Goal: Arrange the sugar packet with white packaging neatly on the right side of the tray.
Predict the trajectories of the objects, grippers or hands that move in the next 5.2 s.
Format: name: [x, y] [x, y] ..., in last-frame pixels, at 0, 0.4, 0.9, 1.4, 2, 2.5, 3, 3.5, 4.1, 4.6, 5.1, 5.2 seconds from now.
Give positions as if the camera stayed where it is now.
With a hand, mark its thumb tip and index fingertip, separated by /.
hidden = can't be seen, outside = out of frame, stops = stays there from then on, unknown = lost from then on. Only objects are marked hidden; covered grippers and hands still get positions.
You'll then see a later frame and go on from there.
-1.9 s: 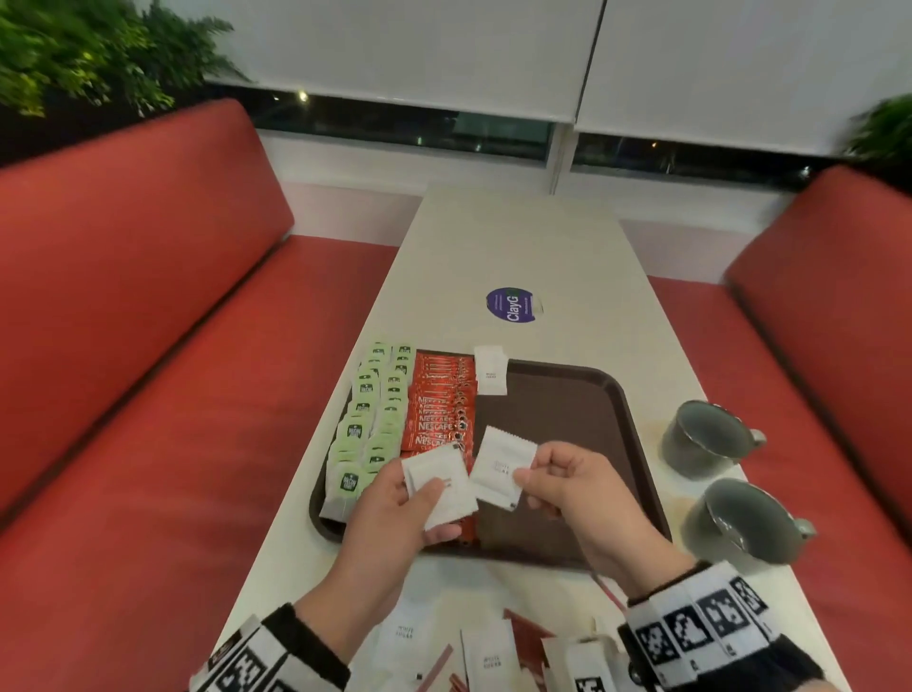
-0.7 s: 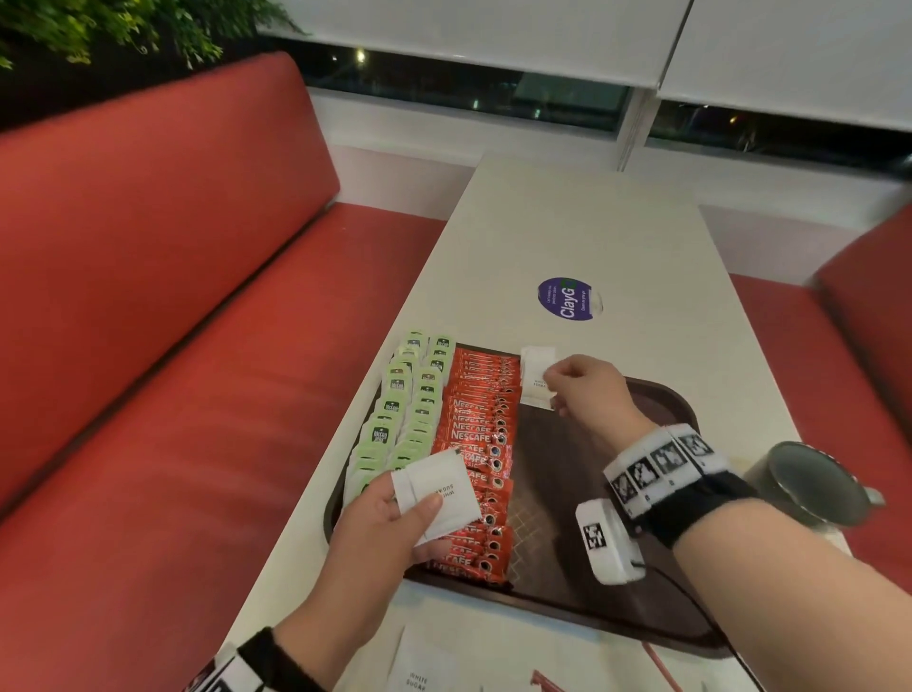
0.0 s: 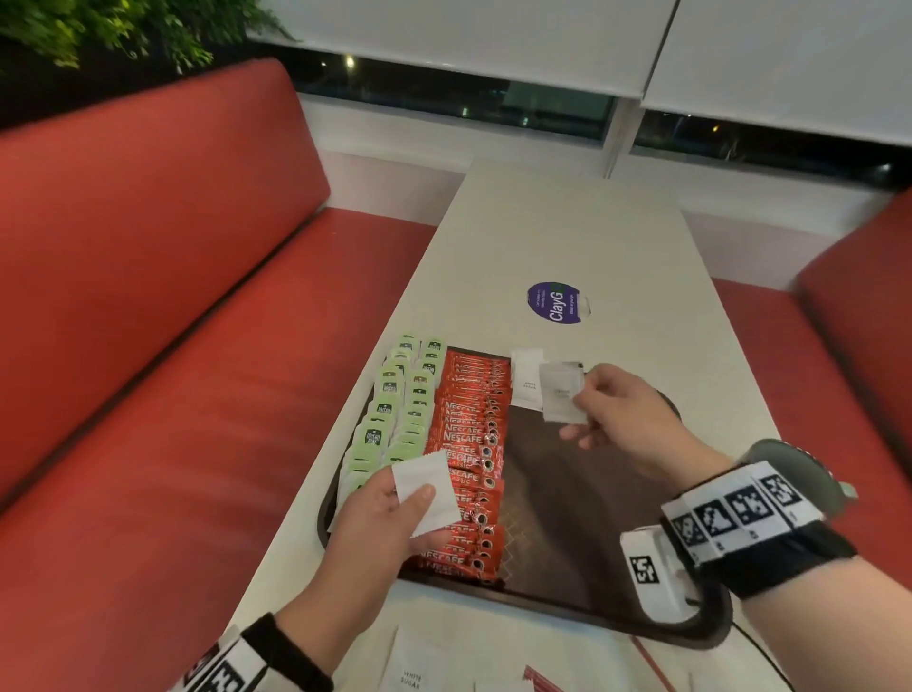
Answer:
white sugar packet: [563, 391] [550, 404] [527, 395] [528, 392] hidden hidden hidden hidden hidden hidden hidden hidden
white sugar packet: [426, 492] [425, 501] [413, 499] [437, 487] [541, 395] [528, 408] [528, 408] [528, 408] [528, 408] [528, 408] hidden hidden
white sugar packet: hidden hidden hidden hidden hidden hidden hidden outside [473, 683] [561, 438] [525, 417] [526, 416]
white sugar packet: hidden hidden hidden hidden hidden hidden hidden outside [318, 661] [421, 524] [414, 516] [418, 517]
left hand: [430, 484]/[435, 459] [427, 495]/[429, 471] [417, 494]/[419, 470] [441, 489]/[447, 456] [403, 529]/[402, 515] [271, 611]/[273, 593] outside/[281, 661] outside/[311, 676] [320, 626]/[326, 644] [420, 530]/[418, 502] [410, 523]/[413, 493] [412, 523]/[415, 494]
right hand: [577, 397]/[582, 401] [549, 377]/[536, 387] [527, 367]/[518, 372] [458, 470]/[467, 473] [556, 407]/[560, 411] [548, 394]/[547, 399] outside outside [485, 636]/[490, 640] [568, 451]/[583, 450] [534, 415]/[542, 414] [532, 412]/[540, 417]

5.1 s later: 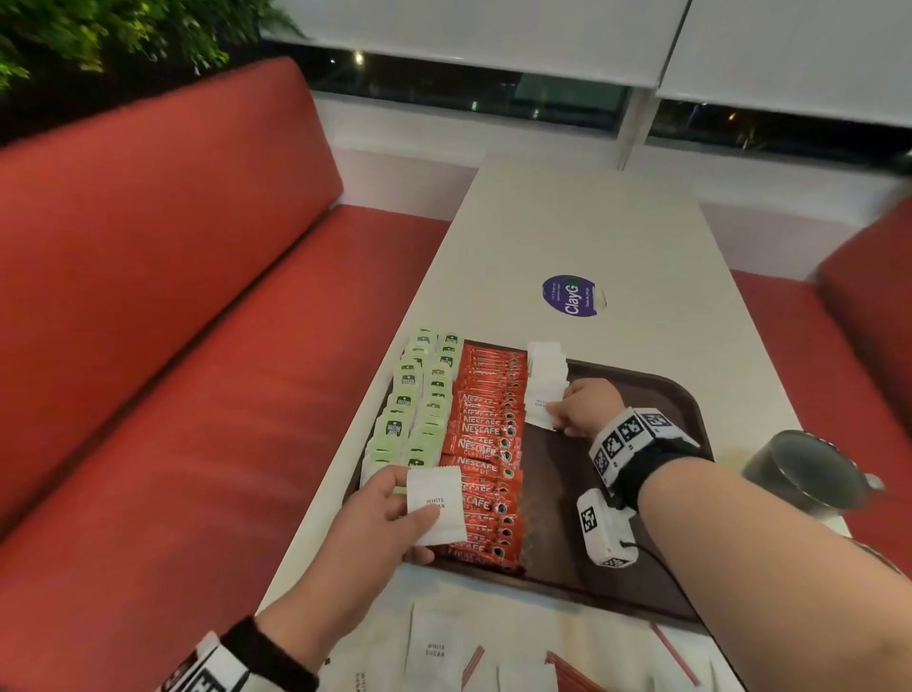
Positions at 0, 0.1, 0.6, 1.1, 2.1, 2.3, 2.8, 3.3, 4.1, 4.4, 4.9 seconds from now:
white sugar packet: [436, 504] [440, 505] [467, 495] [560, 403] [547, 430] [547, 430] [547, 430] [547, 430] hidden hidden hidden
white sugar packet: [435, 648] [435, 648] [435, 648] [435, 648] [435, 648] [427, 653] [433, 664] [562, 513] [541, 428] [543, 439] [549, 442]
white sugar packet: hidden hidden hidden outside [336, 681] [367, 679] [371, 682] [345, 643] [412, 555] [410, 539] [507, 484]
left hand: [433, 510]/[435, 481] [435, 510]/[437, 482] [462, 500]/[464, 470] [419, 533]/[417, 515] [350, 682]/[353, 614] [347, 686]/[363, 620] [343, 682]/[355, 648] [344, 630]/[336, 635] [401, 561]/[401, 559] [403, 552]/[402, 545] [450, 543]/[441, 526]
right hand: [551, 407]/[560, 406] [550, 403]/[557, 408] [487, 486]/[494, 490] [577, 412]/[583, 416] [464, 622]/[462, 603] [432, 659]/[441, 615] [447, 644]/[447, 640] [565, 518]/[575, 519] [551, 422]/[557, 425] [544, 408]/[540, 414] [517, 501]/[524, 503]

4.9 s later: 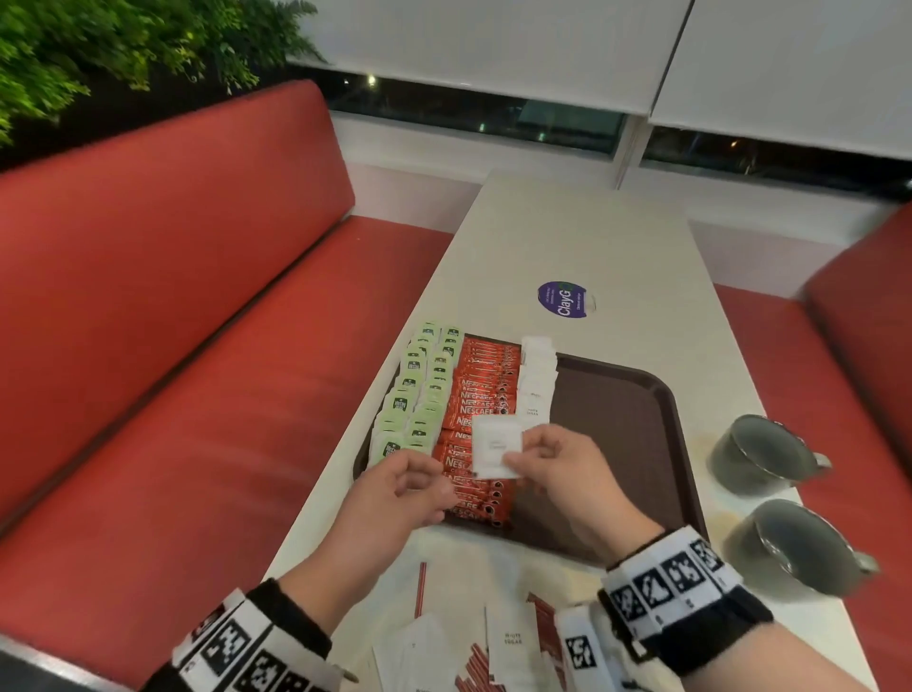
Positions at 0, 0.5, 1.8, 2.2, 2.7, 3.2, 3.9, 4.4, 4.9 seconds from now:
white sugar packet: [497, 445] [533, 430] [530, 432] [530, 432] [530, 432] [530, 432] [530, 432] hidden hidden
white sugar packet: [513, 638] [513, 638] [515, 637] [555, 621] [535, 546] [552, 474] [547, 448] [530, 450] [535, 437]
white sugar packet: [424, 691] [424, 691] [423, 685] [404, 629] [463, 577] [499, 490] [489, 475] [487, 475] [515, 473]
white sugar packet: [402, 653] [402, 653] [419, 656] [397, 612] [443, 556] [475, 478] [461, 465] [458, 465] [470, 474]
left hand: [447, 486]/[440, 473] [347, 533]/[345, 524] [432, 681]/[432, 615] [404, 614]/[409, 594] [457, 558]/[459, 531] [485, 483]/[482, 454] [473, 471]/[467, 443] [474, 469]/[463, 439] [475, 469]/[477, 445]
right hand: [506, 460]/[511, 460] [539, 443]/[550, 445] [530, 645]/[523, 631] [550, 636]/[552, 627] [546, 555]/[549, 559] [567, 466]/[559, 474] [562, 447]/[563, 447] [545, 442]/[551, 454] [526, 474]/[531, 472]

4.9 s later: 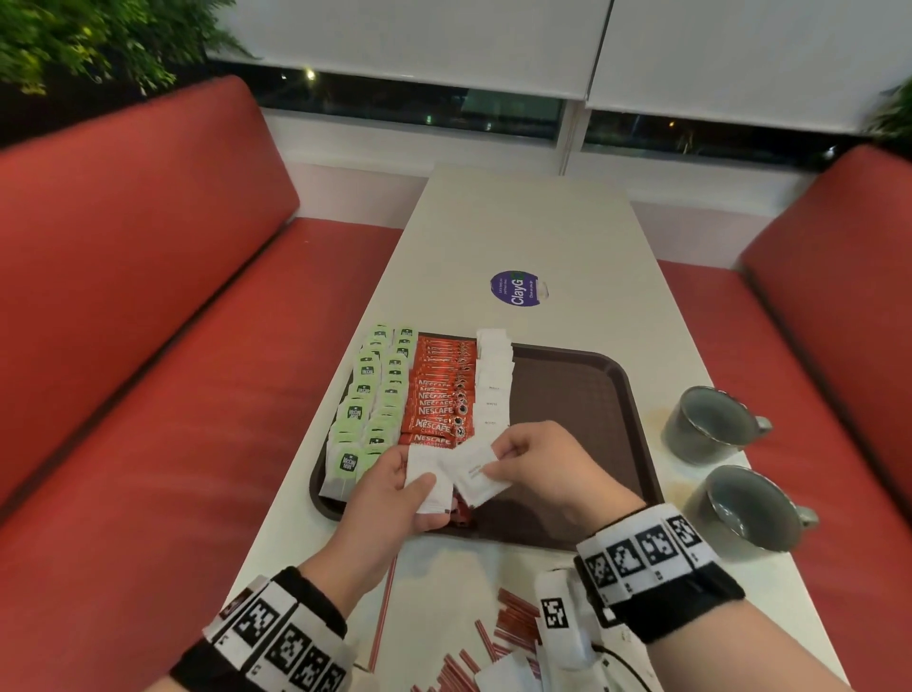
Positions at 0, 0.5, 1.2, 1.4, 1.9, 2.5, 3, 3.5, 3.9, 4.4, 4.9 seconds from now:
white sugar packet: [475, 471] [495, 464] hidden hidden hidden hidden hidden hidden hidden hidden hidden
white sugar packet: [429, 478] [421, 479] [450, 477] [494, 457] [494, 476] stops
white sugar packet: [506, 676] [506, 676] [506, 676] [506, 676] [506, 676] [508, 679] [493, 653] [466, 641] [429, 616] [479, 638] [480, 659]
left hand: [433, 473]/[433, 448] [422, 472]/[420, 448] [451, 470]/[454, 448] [440, 474]/[434, 459] [370, 533]/[365, 515] outside/[533, 656] outside/[518, 629] [501, 678]/[499, 665] [454, 629]/[453, 624] [519, 677]/[525, 660] outside
right hand: [486, 471]/[490, 469] [509, 466]/[514, 467] [465, 480]/[471, 486] [509, 458]/[511, 464] [510, 465]/[519, 482] outside outside outside outside outside outside

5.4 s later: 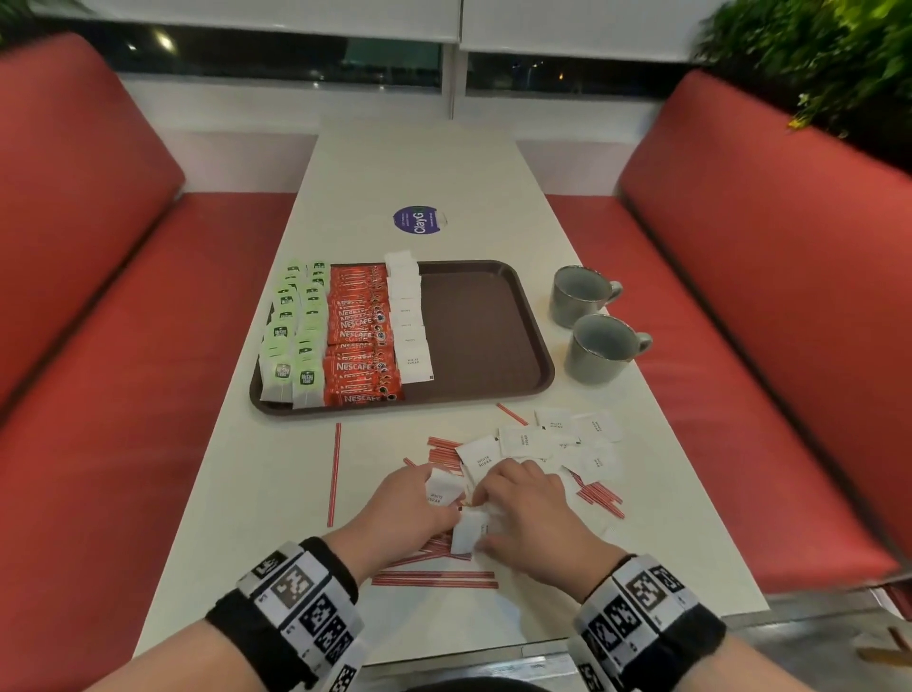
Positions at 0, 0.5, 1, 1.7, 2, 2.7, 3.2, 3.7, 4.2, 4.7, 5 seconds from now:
white sugar packet: [445, 488] [387, 432] [427, 470] [380, 484] [412, 482] [434, 477] [379, 476] [344, 465] [388, 416] [338, 429] [340, 429]
white sugar packet: [472, 531] [460, 442] [428, 466] [381, 478] [418, 477] [442, 470] [387, 466] [343, 456] [385, 405] [333, 415] [334, 412]
white sugar packet: [515, 529] [515, 529] [515, 529] [515, 529] [501, 537] [532, 474] [405, 467] [347, 455] [390, 410] [344, 424] [347, 423]
white sugar packet: [480, 457] [480, 457] [480, 457] [480, 457] [480, 457] [480, 457] [480, 457] [466, 452] [422, 404] [419, 365] [414, 367]
left hand: [464, 506]/[466, 490] [429, 444]/[429, 434] [449, 470]/[465, 454] [399, 476]/[413, 466] [444, 477]/[448, 466] [458, 434]/[471, 458] [411, 460]/[428, 451] [376, 453]/[380, 442] [421, 421]/[429, 399] [345, 407]/[358, 403] [347, 404]/[354, 397]
right hand: [472, 536]/[469, 497] [454, 459]/[459, 442] [452, 441]/[460, 425] [519, 527]/[524, 491] [507, 534]/[506, 493] [536, 461]/[538, 454] [483, 438]/[481, 423] [467, 460]/[460, 445] [424, 417]/[433, 406] [426, 371]/[434, 370] [426, 369]/[430, 368]

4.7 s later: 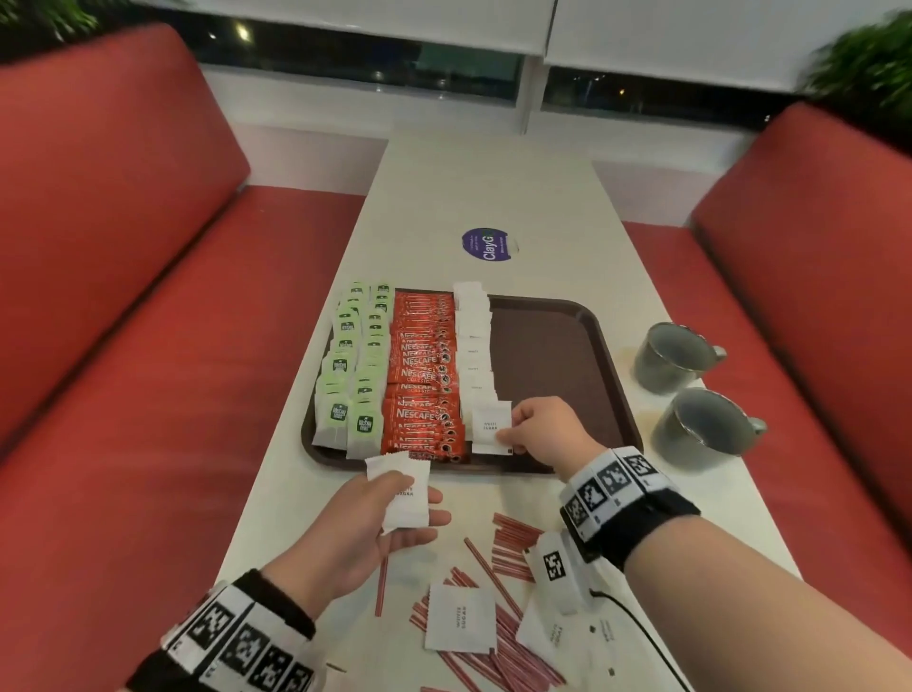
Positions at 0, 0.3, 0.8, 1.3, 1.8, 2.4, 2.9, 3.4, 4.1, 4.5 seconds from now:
white sugar packet: [393, 489] [395, 485] [419, 463] [431, 454] [419, 464] [449, 445] [439, 441] [434, 428] [456, 383] [516, 305]
white sugar packet: [396, 485] [397, 479] [423, 457] [436, 449] [427, 456] [463, 441] [531, 310] [506, 297] [503, 286] [503, 286]
white sugar packet: [405, 492] [407, 486] [432, 462] [478, 416] [484, 433] stops
white sugar packet: [492, 427] [482, 423] [481, 416] [481, 408] [481, 401] hidden hidden hidden hidden hidden
left hand: [410, 475]/[423, 469] [411, 470]/[418, 459] [435, 453]/[444, 441] [447, 438]/[465, 432] [435, 453]/[437, 430] [473, 435]/[479, 412] [452, 427]/[453, 410] [445, 422]/[449, 401] [457, 376]/[464, 350] [450, 377]/[440, 366]
right hand: [498, 433]/[509, 435] [495, 426]/[500, 428] [489, 407]/[499, 409] [487, 427]/[495, 423] [492, 428]/[500, 430] [476, 441]/[485, 436] [544, 316]/[548, 314] [516, 297]/[517, 295] [467, 377]/[474, 372] [532, 304]/[534, 302]

